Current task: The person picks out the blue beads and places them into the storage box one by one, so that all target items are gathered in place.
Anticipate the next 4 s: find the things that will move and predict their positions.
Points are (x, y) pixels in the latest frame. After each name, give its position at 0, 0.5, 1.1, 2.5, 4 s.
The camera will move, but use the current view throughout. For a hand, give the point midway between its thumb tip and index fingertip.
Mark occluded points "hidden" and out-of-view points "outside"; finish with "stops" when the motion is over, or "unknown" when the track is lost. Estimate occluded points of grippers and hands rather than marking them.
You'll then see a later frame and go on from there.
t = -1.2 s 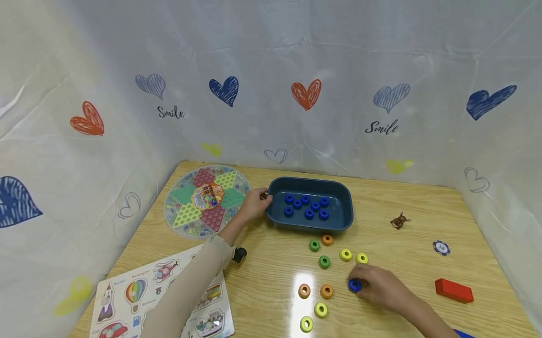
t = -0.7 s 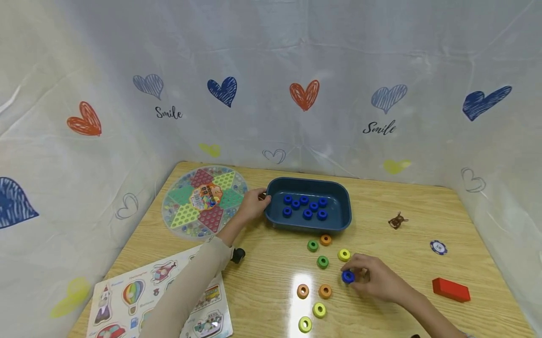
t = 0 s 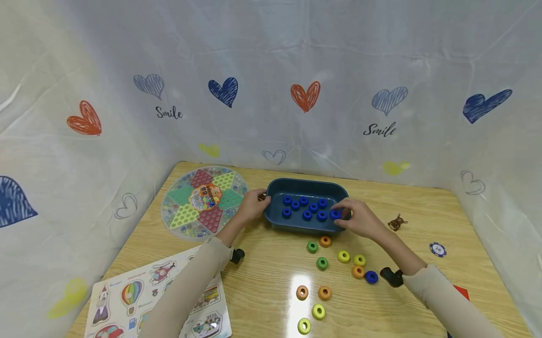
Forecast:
blue ring bead: (371, 277) (371, 277) (371, 277) (372, 281) (308, 216)
right hand: (331, 218) (326, 209) (326, 206) (369, 283) (303, 220)

